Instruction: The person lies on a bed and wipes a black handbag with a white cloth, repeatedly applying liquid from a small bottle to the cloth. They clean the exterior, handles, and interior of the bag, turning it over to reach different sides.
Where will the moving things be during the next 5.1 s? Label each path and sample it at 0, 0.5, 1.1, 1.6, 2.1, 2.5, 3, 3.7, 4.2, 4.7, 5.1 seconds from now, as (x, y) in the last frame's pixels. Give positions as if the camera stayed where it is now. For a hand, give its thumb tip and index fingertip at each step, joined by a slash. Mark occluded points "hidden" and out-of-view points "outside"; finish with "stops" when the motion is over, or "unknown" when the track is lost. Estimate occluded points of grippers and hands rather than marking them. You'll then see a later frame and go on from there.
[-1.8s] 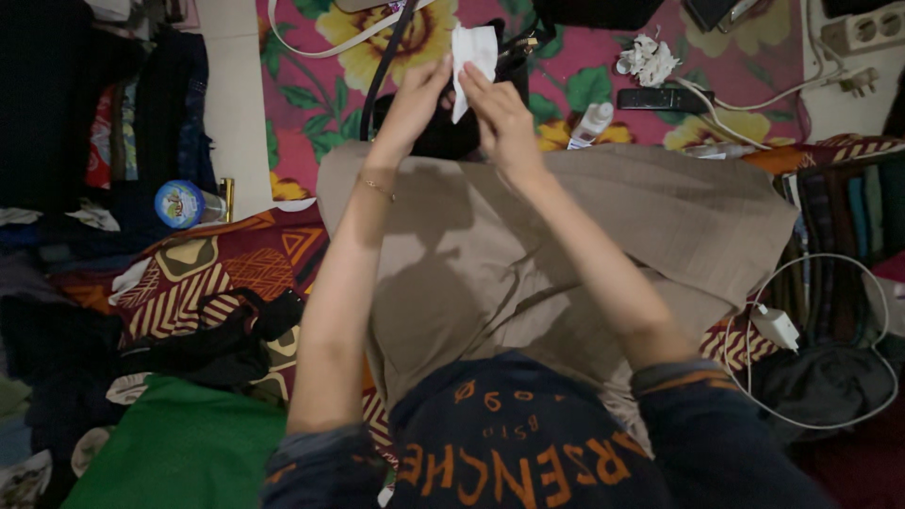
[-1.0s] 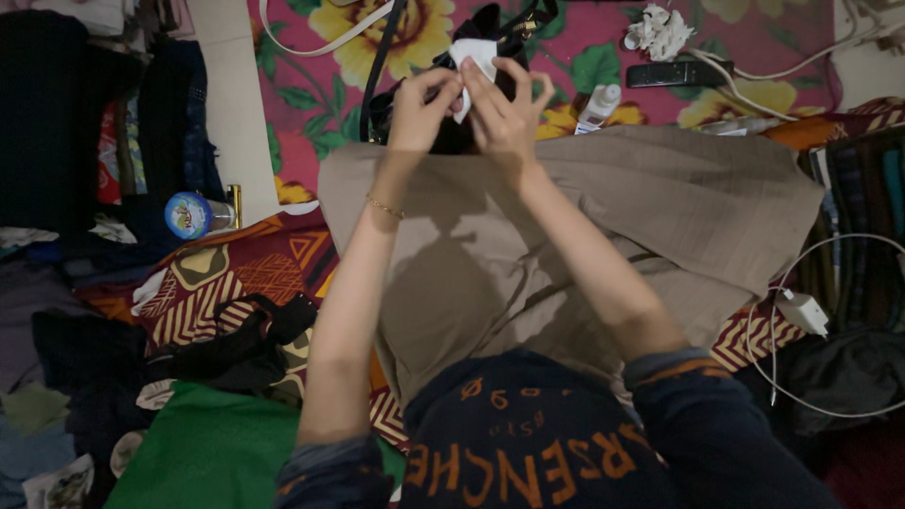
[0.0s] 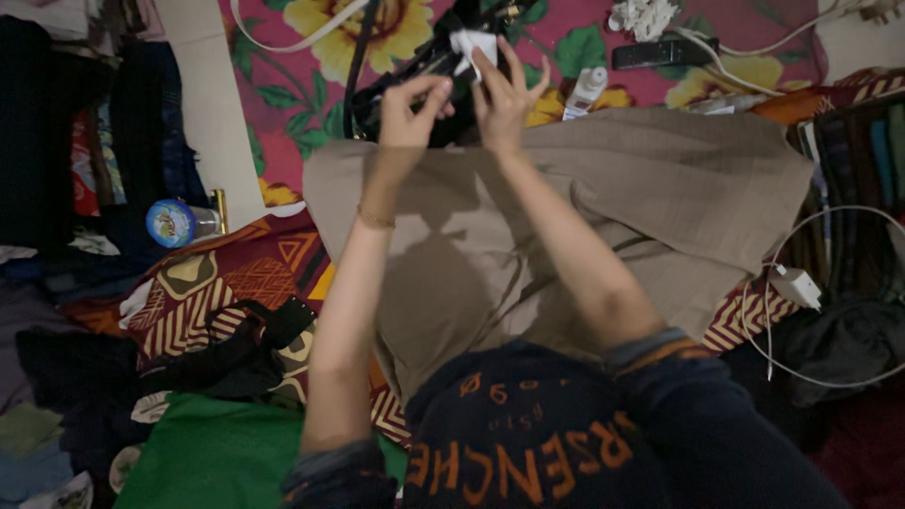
black handbag with gold hardware: (438, 85) (457, 75) (451, 80) (447, 82) (436, 82) (434, 84) (433, 87) (437, 88) (437, 89) (445, 89) (450, 89)
white wiping cloth: (474, 51) (505, 105) (506, 29) (504, 100) (505, 65) (489, 69) (466, 44) (518, 26) (476, 76) (427, 41) (453, 156)
left hand: (448, 85)/(454, 87) (443, 86)/(445, 95) (452, 102)/(441, 98) (444, 94)/(445, 80) (412, 72)/(403, 48) (400, 58)/(387, 19) (420, 84)/(401, 33) (407, 62)/(430, 66) (431, 47)/(434, 63) (395, 25)/(430, 67) (416, 39)/(445, 29)
right hand: (475, 80)/(477, 53) (510, 126)/(513, 120) (514, 42)/(514, 29) (522, 112)/(508, 89) (511, 77)/(506, 64) (487, 70)/(505, 69) (463, 39)/(465, 41) (531, 54)/(532, 46) (474, 85)/(477, 84) (418, 93)/(418, 77) (455, 152)/(459, 145)

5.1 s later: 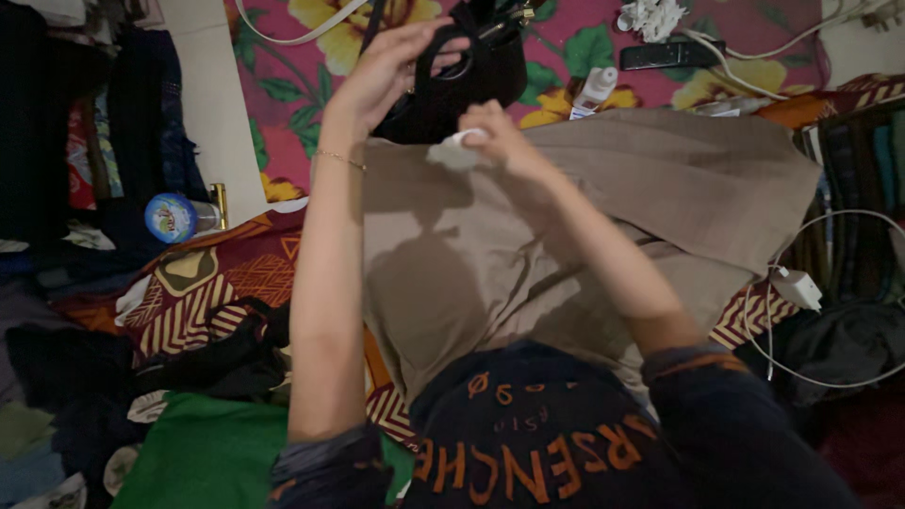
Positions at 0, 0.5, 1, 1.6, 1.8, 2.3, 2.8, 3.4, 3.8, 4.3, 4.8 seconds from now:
black handbag with gold hardware: (457, 81) (447, 87) (442, 94) (452, 84) (441, 88) (435, 90) (436, 101) (459, 72) (466, 71) (453, 96) (457, 81)
white wiping cloth: (457, 148) (474, 37) (455, 43) (493, 55) (476, 37) (458, 35) (437, 62) (445, 102) (445, 88) (476, 36) (513, 40)
left hand: (424, 28)/(452, 19) (439, 51)/(449, 37) (435, 55)/(431, 49) (452, 55)/(448, 47) (443, 56)/(439, 47) (422, 56)/(423, 30) (408, 31)/(425, 22) (429, 50)/(423, 17) (439, 56)/(437, 25) (462, 71)/(444, 42) (452, 89)/(446, 96)
right hand: (459, 145)/(463, 138) (477, 42)/(483, 24) (449, 73)/(454, 39) (470, 92)/(488, 59) (455, 86)/(468, 49) (461, 78)/(461, 42) (458, 99)/(440, 71) (448, 150)/(450, 103) (419, 114)/(429, 103) (511, 44)/(497, 49) (563, 24)/(516, 45)

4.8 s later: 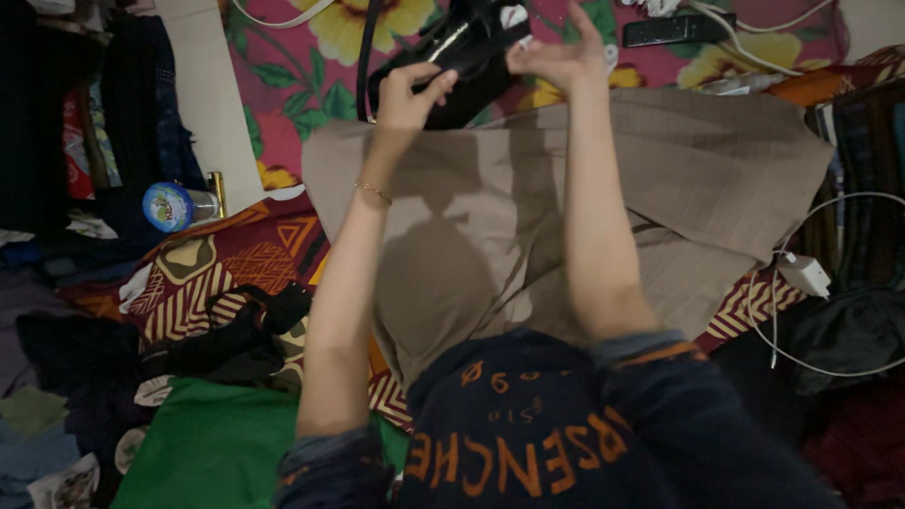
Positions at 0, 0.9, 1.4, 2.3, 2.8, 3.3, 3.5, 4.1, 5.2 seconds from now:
black handbag with gold hardware: (455, 68) (465, 46) (416, 3) (457, 3) outside (480, 78) (484, 69) (480, 54) (468, 47)
white wiping cloth: (515, 23) (400, 107) (404, 30) (495, 24) (461, 6) (466, 22) outside outside (475, 71)
left hand: (450, 77)/(445, 84) (376, 38)/(386, 44) (367, 43)/(371, 36) (470, 97)/(470, 57) (462, 73)/(449, 33) (495, 105)/(475, 49) (504, 109)/(489, 61) (485, 76)/(487, 76) (476, 106)/(479, 76)
right hand: (567, 5)/(519, 28) (436, 118)/(421, 94) (436, 76)/(416, 39) (480, 38)/(490, 55) (461, 40)/(468, 22) (459, 31)/(474, 47) outside/(504, 7) outside/(488, 8) (505, 104)/(483, 57)

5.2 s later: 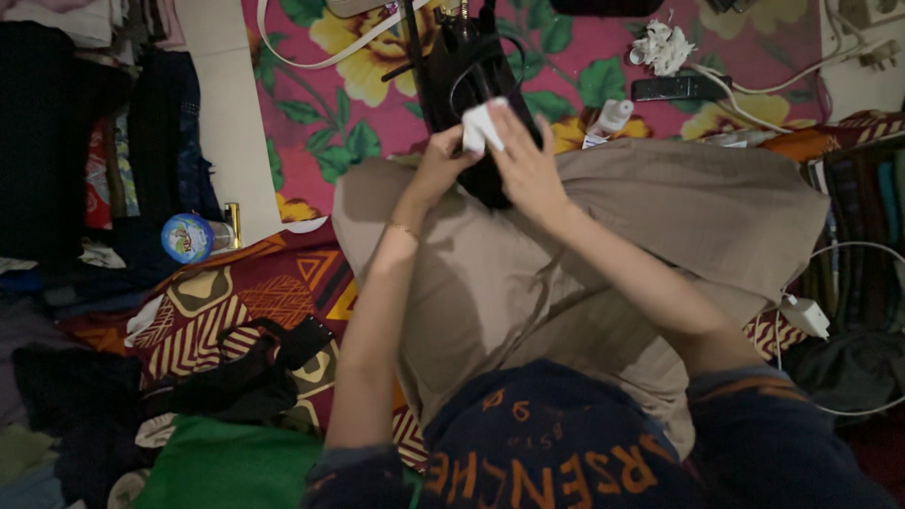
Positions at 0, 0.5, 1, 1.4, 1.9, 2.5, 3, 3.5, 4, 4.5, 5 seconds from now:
white wiping cloth: (484, 124) (491, 123) (487, 162) (487, 159) (493, 165) (514, 124) (512, 130) (507, 122) (499, 130) (495, 106) (476, 97)
left hand: (481, 155)/(485, 128) (472, 151)/(481, 127) (452, 120)/(486, 122) (454, 122)/(487, 125) (454, 120)/(483, 126) (463, 126)/(479, 126) (480, 136)/(479, 129) (481, 137)/(478, 135) (477, 135)/(475, 136) (475, 131)/(466, 139) (467, 130)/(460, 135)
right hand: (510, 155)/(492, 113) (514, 172)/(488, 136) (513, 183)/(503, 165) (506, 179)/(499, 163) (503, 190)/(495, 167) (485, 133)/(503, 125) (513, 140)/(505, 148) (497, 125)/(496, 114) (491, 135)/(489, 136) (480, 110)/(486, 98) (463, 113)/(471, 101)

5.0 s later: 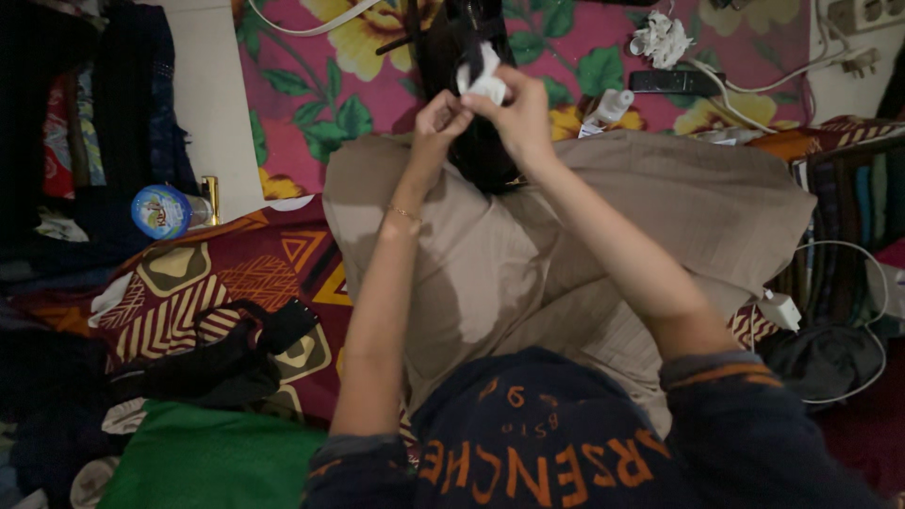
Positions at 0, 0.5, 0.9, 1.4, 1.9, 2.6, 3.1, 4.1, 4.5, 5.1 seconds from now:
black handbag with gold hardware: (471, 79) (491, 92) (479, 92) (475, 102) (465, 103) (459, 108) (458, 102) (476, 105) (469, 110) (425, 110)
white wiping cloth: (484, 78) (471, 27) (456, 39) (455, 64) (433, 19) (446, 47) (464, 61) (430, 75) (529, 82) (532, 49)
left hand: (471, 112)/(463, 117) (497, 135)/(480, 138) (501, 148)/(485, 140) (470, 83)/(483, 112) (383, 85)/(402, 98) (387, 74)/(389, 70) (395, 78)/(411, 84) (409, 85)/(421, 87) (456, 66)/(456, 26) (363, 70)/(352, 81)
right hand: (469, 94)/(478, 81) (458, 12)/(460, 19) (438, 17)/(451, 16) (437, 52)/(457, 18) (446, 25)/(437, 18) (466, 77)/(443, 38) (473, 83)/(465, 52) (448, 95)/(431, 70) (513, 121)/(535, 78) (533, 94)/(538, 53)

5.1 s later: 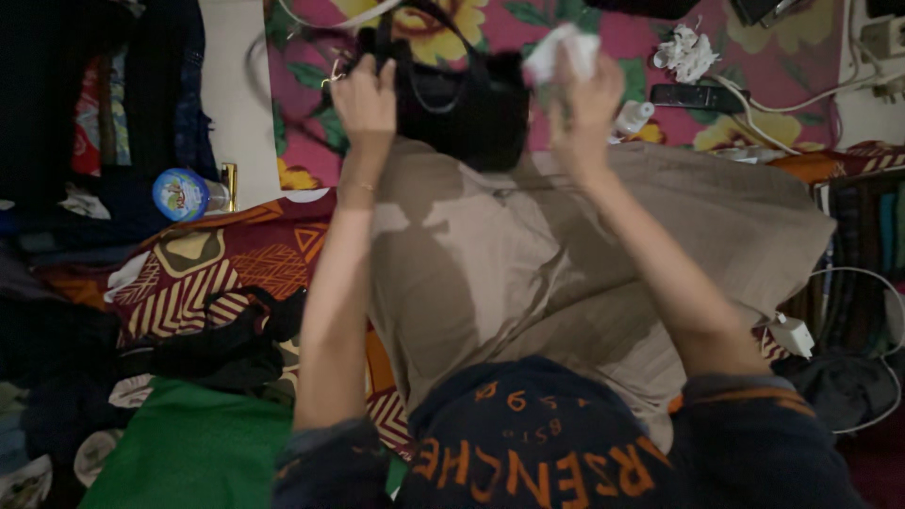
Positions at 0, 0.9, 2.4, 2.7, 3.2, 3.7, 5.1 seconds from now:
black handbag with gold hardware: (450, 107) (456, 82) (434, 64) (511, 68) (514, 59) (509, 58) (501, 62)
white wiping cloth: (560, 52) (408, 108) (471, 95) (452, 60) (453, 68) (478, 95) (548, 87)
left hand: (392, 65)/(380, 75) (347, 61)/(359, 34) (400, 106)/(323, 33) (442, 117)/(393, 40) (460, 118)/(403, 40) (458, 119)/(402, 42) (440, 86)/(399, 55)
right hand: (558, 96)/(566, 56) (432, 142)/(401, 101) (485, 102)/(467, 73) (466, 70)/(460, 52) (475, 98)/(455, 67) (510, 125)/(492, 100) (557, 133)/(553, 95)

